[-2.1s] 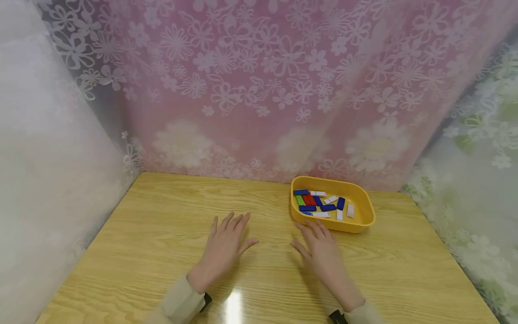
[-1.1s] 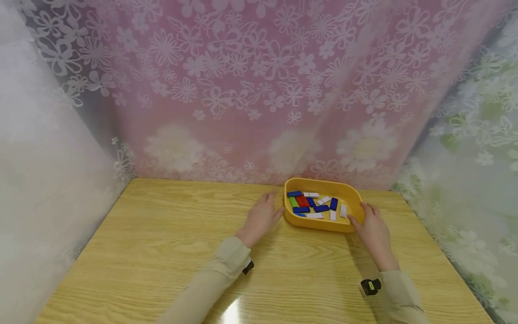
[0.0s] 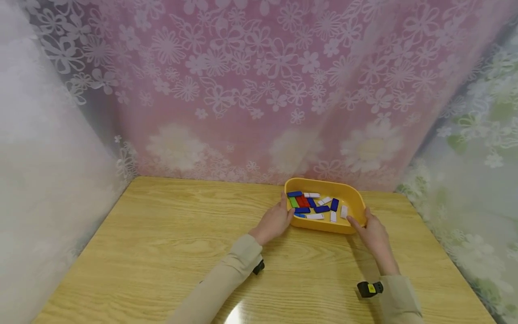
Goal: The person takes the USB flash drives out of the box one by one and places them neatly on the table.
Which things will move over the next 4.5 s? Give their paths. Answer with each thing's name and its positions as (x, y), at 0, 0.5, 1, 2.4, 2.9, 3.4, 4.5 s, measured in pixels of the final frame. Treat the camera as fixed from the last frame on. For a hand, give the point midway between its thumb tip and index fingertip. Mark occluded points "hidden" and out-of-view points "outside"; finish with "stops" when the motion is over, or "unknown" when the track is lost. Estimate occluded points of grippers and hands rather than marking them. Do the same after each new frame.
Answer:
yellow plastic box: (325, 206) (316, 205) (308, 204) (277, 200) (272, 200) (272, 200) (268, 213)
left hand: (293, 199) (285, 200) (276, 199) (246, 197) (240, 195) (239, 195) (233, 209)
right hand: (363, 211) (353, 210) (343, 209) (312, 206) (309, 203) (310, 204) (308, 218)

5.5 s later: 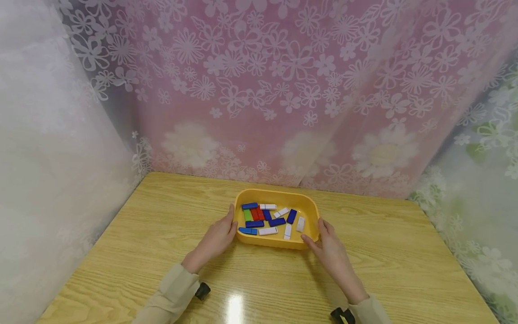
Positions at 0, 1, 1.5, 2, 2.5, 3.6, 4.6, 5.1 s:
white USB flash drive: (267, 231) (267, 231) (267, 231) (267, 231) (273, 231) (247, 222) (218, 256) (212, 263)
left hand: (241, 212) (241, 212) (248, 204) (277, 221) (278, 232) (258, 218) (228, 250) (223, 256)
right hand: (317, 225) (296, 242) stops

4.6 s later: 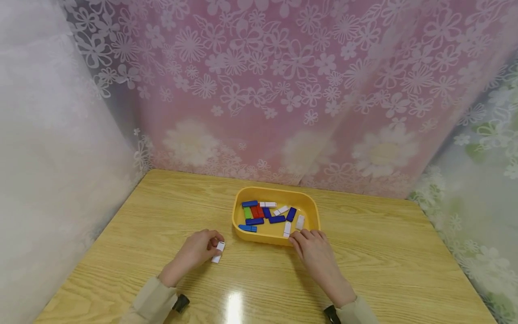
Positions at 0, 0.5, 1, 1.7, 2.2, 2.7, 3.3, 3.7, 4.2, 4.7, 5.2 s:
light blue USB flash drive: (248, 228) (248, 228) (248, 228) (248, 228) (253, 229) (253, 227) (252, 212) (238, 218) (224, 241) (229, 253) (228, 256)
left hand: (229, 247) (223, 253) (227, 234) (261, 217) (260, 228) (266, 223) (264, 207) (249, 212) (235, 234) (239, 250) (237, 251)

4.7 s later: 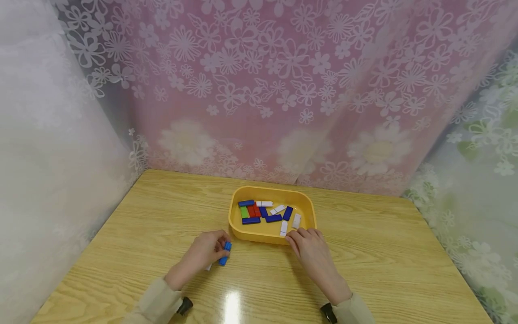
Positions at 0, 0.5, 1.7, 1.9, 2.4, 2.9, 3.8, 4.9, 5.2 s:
dark blue USB flash drive: (251, 221) (251, 221) (251, 221) (251, 221) (255, 220) (256, 219) (249, 215) (231, 257) (231, 258)
left hand: (235, 249) (234, 251) (241, 216) (252, 209) (263, 218) (262, 219) (262, 212) (242, 251) (242, 255)

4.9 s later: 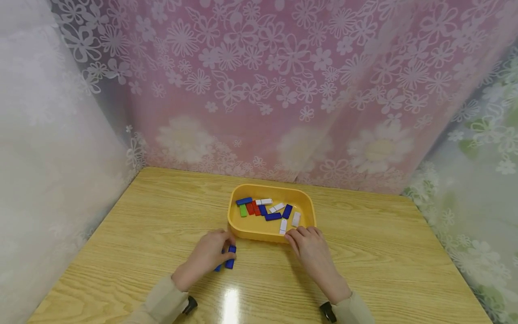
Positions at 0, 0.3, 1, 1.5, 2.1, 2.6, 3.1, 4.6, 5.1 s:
medium blue USB flash drive: (244, 201) (244, 201) (244, 201) (244, 201) hidden hidden (254, 201) (241, 254) (238, 258)
left hand: (241, 250) (241, 254) (236, 233) (248, 205) (259, 196) (256, 203) (261, 201) (252, 249) (250, 253)

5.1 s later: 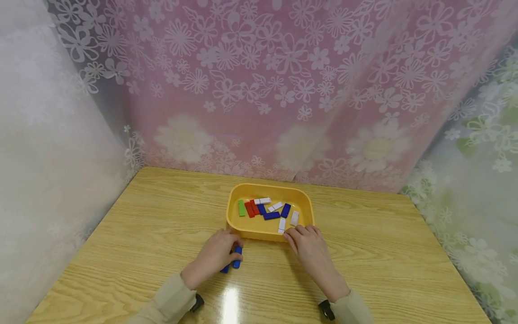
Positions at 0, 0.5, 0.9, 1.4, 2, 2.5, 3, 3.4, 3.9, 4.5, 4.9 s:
green USB flash drive: (241, 209) (241, 209) (241, 209) (241, 209) hidden hidden hidden hidden (254, 212) (256, 219) (254, 243)
left hand: (249, 253) (247, 258) (245, 238) (247, 211) (250, 203) (250, 210) (254, 212) (256, 215) (263, 213) (266, 218) (264, 242)

